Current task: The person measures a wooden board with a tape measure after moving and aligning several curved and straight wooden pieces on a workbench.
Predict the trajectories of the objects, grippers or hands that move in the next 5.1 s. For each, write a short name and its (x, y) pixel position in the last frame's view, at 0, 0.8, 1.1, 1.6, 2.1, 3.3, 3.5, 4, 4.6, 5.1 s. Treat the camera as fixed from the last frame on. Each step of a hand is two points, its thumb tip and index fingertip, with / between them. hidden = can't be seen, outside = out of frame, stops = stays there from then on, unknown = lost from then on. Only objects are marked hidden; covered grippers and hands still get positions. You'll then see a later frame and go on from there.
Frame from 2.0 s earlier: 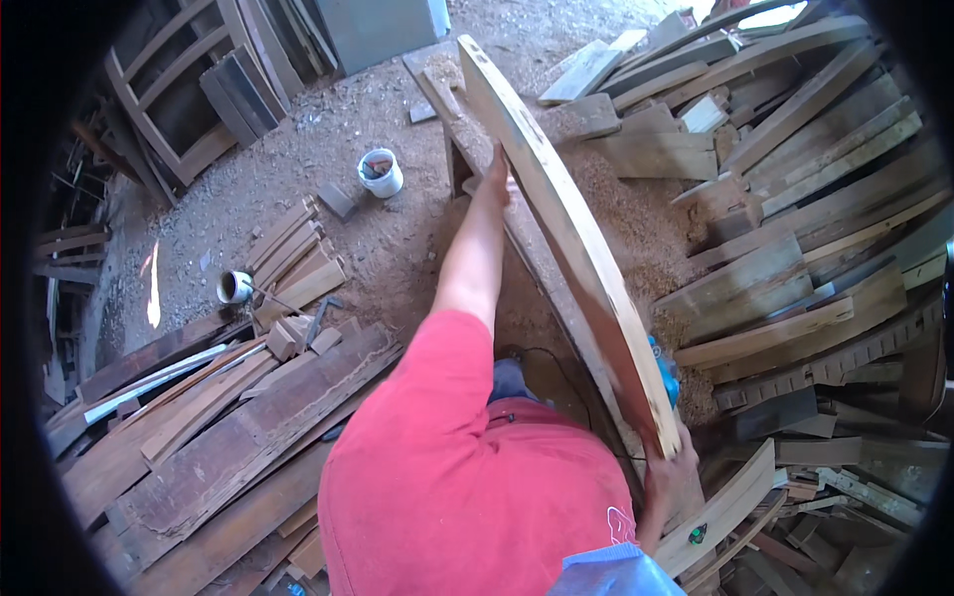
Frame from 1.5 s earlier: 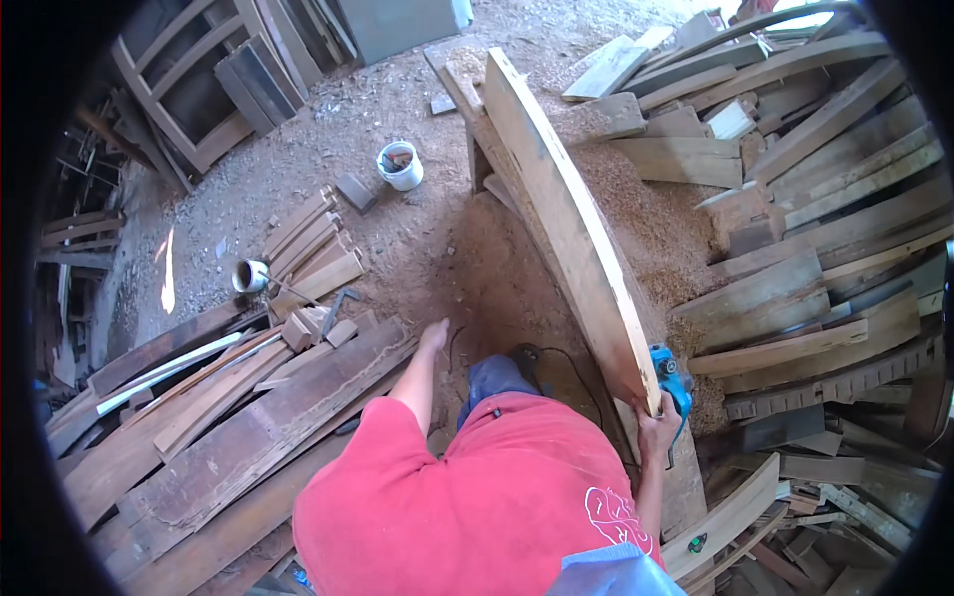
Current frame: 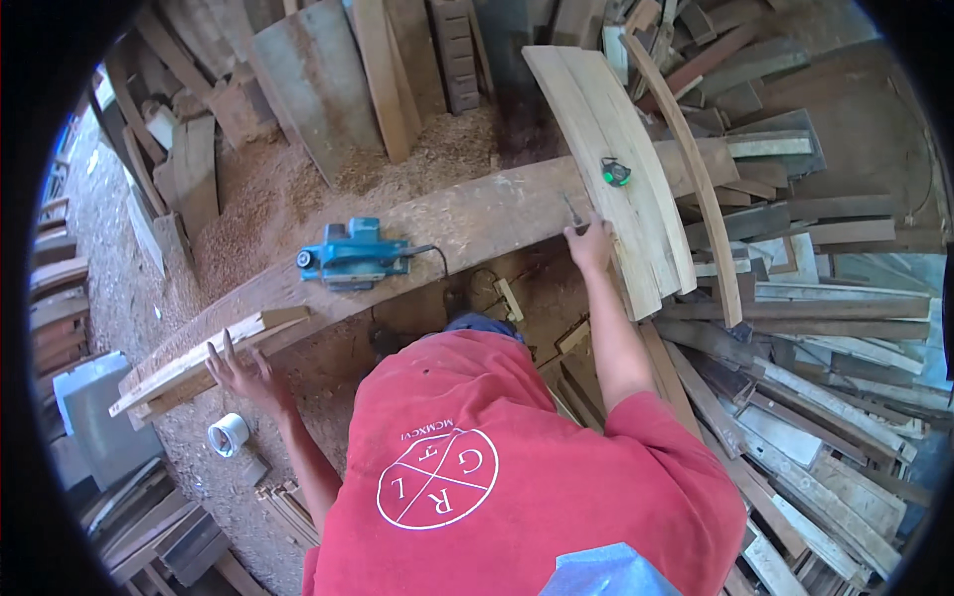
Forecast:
green tape measure: (616, 173) (668, 179) (675, 167) stops
wide curved plank with rough edge: (599, 179) (599, 179) (599, 179) (586, 189) (580, 192) (527, 210) (529, 211) (545, 205) stops
left hand: (250, 344)/(224, 330) (306, 410)/(291, 390) (330, 437)/(317, 425) (363, 358)/(352, 349) (372, 387)/(365, 384) (375, 392)/(369, 389) (375, 390)/(369, 388) (378, 374)/(373, 373) (383, 378)/(381, 377) (378, 370)/(375, 367)
right hand: (569, 230)/(592, 211) (658, 177)/(678, 180) (625, 194)/(656, 177) (582, 261)/(584, 220) (584, 240)/(602, 226) (562, 265)/(563, 250) (561, 268)/(564, 250) (567, 246)/(578, 233) (557, 235)/(573, 231) (555, 235)/(569, 231)

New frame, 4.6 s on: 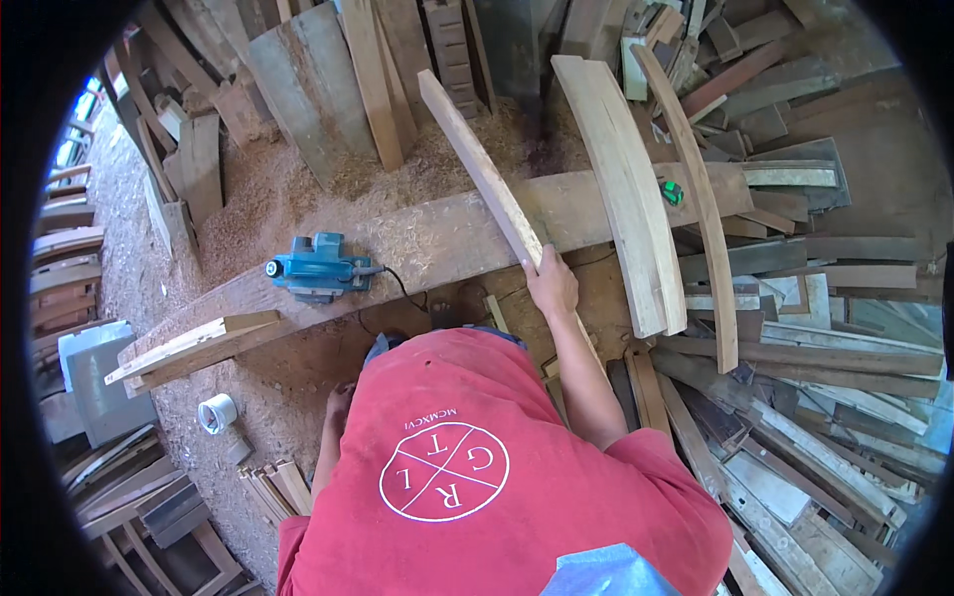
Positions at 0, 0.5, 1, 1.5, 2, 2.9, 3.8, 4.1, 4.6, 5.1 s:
wide curved plank with rough edge: (519, 231) (516, 230) (521, 226) (546, 222) (540, 231) (540, 231) (540, 249) (527, 245) (535, 236) (566, 161)
pale curved wooden plank: (620, 191) (620, 191) (620, 191) (620, 191) (620, 191) (604, 207) (596, 199) stops
right hand: (528, 262)/(547, 259) (525, 262)/(541, 258) (533, 258)/(556, 250) (538, 281)/(573, 248) (611, 277)/(639, 254) (610, 301)/(622, 268) (554, 302)/(558, 261) (549, 297)/(561, 293) (558, 281)/(536, 297) (575, 237)/(547, 259)

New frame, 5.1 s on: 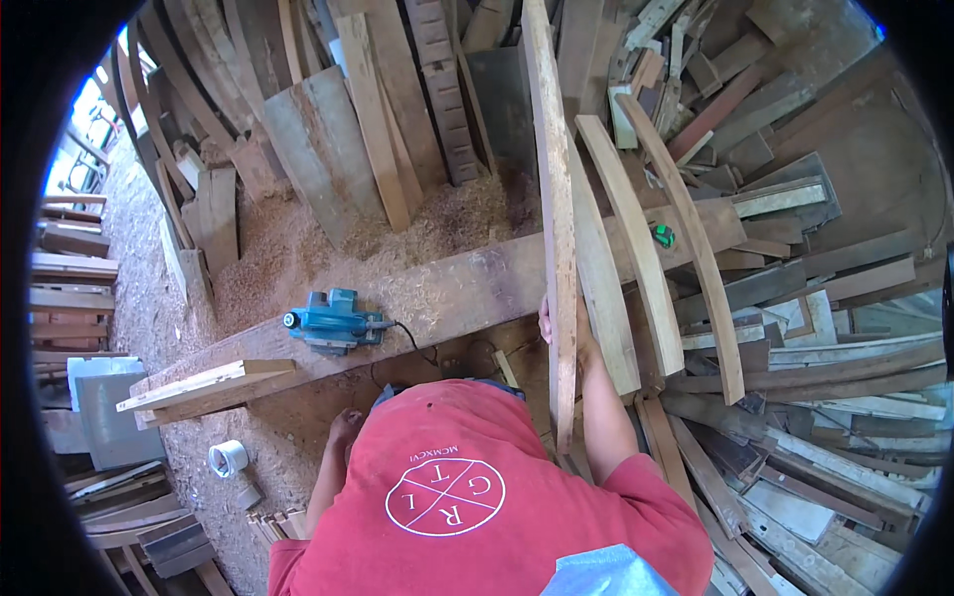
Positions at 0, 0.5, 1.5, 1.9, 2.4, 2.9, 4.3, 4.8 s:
wide curved plank with rough edge: (558, 216) (563, 254) (521, 248) (423, 208) (265, 237) (147, 360) (167, 382) (107, 398)
left hand: (361, 413)/(357, 410) (363, 428)/(361, 423) (382, 439)/(378, 439) (355, 440)/(352, 437) (301, 444)/(298, 438) (152, 440)/(150, 404) (159, 404)/(166, 394) (89, 405)/(92, 401)
right hand: (571, 287)/(546, 310) (571, 304)/(590, 306) (539, 318)/(554, 287) (482, 302)/(453, 286) (338, 367)/(330, 320) (230, 456)/(187, 384) (185, 383)/(181, 364) (138, 427)/(118, 409)

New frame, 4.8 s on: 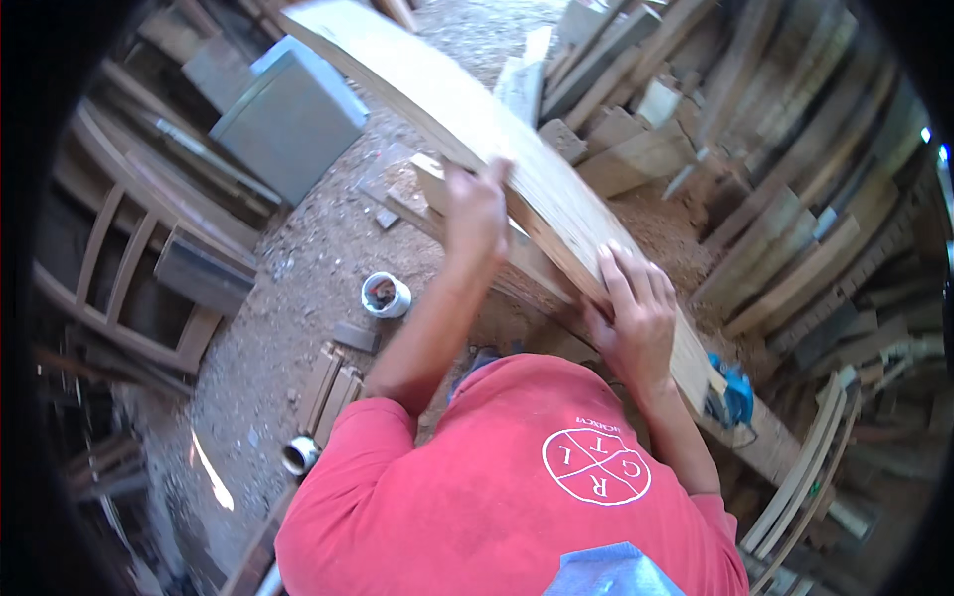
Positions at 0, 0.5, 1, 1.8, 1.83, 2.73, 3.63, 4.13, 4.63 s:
arched plywood template board: (525, 256) (525, 256) (525, 256) (525, 256) (525, 256) (540, 267) (572, 242) (573, 241) (583, 245)
wide curved plank with rough edge: (537, 186) (474, 70) (664, 274) (616, 282) (613, 281) (575, 247) (602, 194) (612, 194) (608, 217)
left hand: (507, 147)/(471, 135) outside (614, 254)/(645, 218) (585, 270)/(599, 242) (585, 270)/(598, 241) (399, 163)/(385, 145) (400, 136)/(410, 117) (406, 124)/(415, 113) (397, 121)/(407, 108)
right hand: (597, 305)/(609, 257) (819, 400)/(854, 399) (763, 395)/(789, 400) (721, 381)/(732, 378) (720, 382)/(730, 378) (743, 412)/(748, 393) (780, 389)/(797, 383) (786, 393)/(795, 388) (766, 389)/(786, 385)

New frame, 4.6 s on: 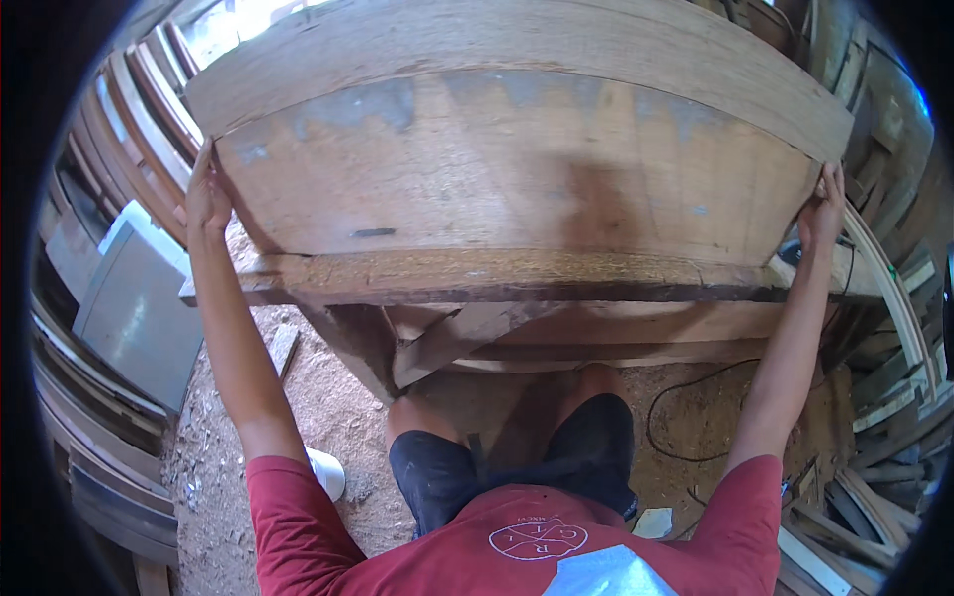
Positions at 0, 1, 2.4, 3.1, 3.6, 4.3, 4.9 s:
arched plywood template board: (514, 167) (470, 164) (474, 163) (467, 176) stops
wide curved plank with rough edge: (522, 33) (471, 20) (471, 18) (512, 4) (422, 192) (340, 401) (349, 418)
left hand: (206, 142)/(218, 131) (214, 147)/(226, 134) (204, 161)/(218, 145) (195, 168)/(204, 162) (243, 227)/(285, 187) (248, 415)/(253, 389) (255, 417)/(258, 391)
right hand: (828, 167)/(830, 156) (832, 167)/(832, 160) (828, 168)/(829, 161) (852, 158)/(857, 142) (742, 246)/(768, 226) (392, 474)/(381, 492) (398, 507)/(389, 533)

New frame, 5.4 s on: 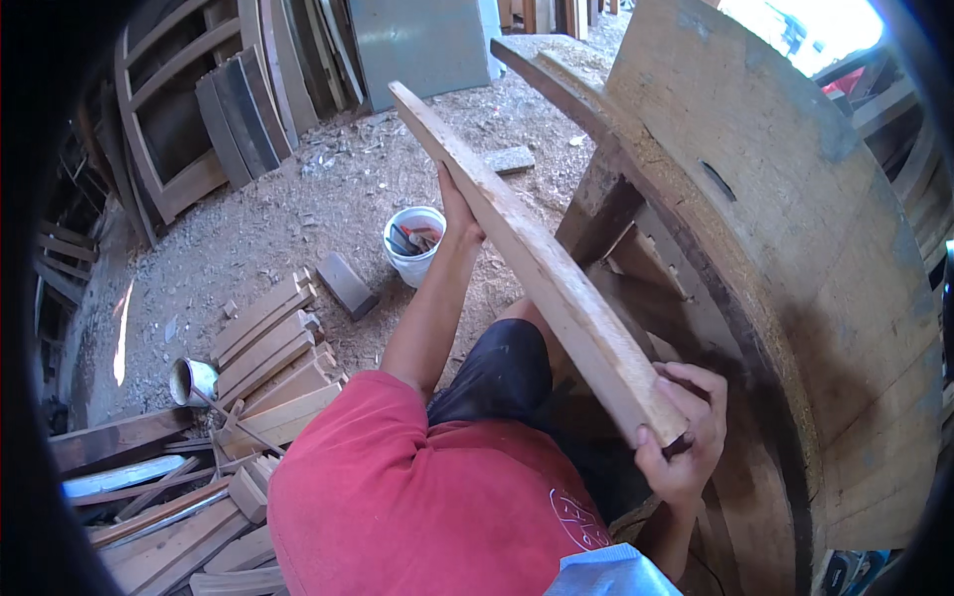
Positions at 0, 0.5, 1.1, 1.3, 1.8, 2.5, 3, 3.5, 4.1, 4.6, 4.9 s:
wide curved plank with rough edge: (529, 253) (518, 217) (517, 177) (522, 189) (536, 190) (803, 309) (817, 341) (833, 369) (836, 379) (816, 340) (792, 287)
left hand: (436, 162)/(472, 154) (426, 140)/(474, 132) (460, 130)/(487, 120) (475, 143)/(471, 131) (503, 153)/(496, 145) (727, 238)/(701, 261) (748, 175)/(763, 150) (736, 166)/(749, 139) (727, 154)/(741, 131) (746, 176)/(754, 144) (749, 181)/(753, 148)
right hand: (644, 423)/(663, 384) (641, 424)/(658, 402) (647, 403)/(654, 386) (642, 399)/(645, 384) (633, 412)/(637, 414) (841, 572)/(855, 579) (855, 504)/(865, 517) (858, 510)/(864, 515) (853, 513)/(861, 526) (849, 518)/(859, 529) (857, 525)/(864, 536)

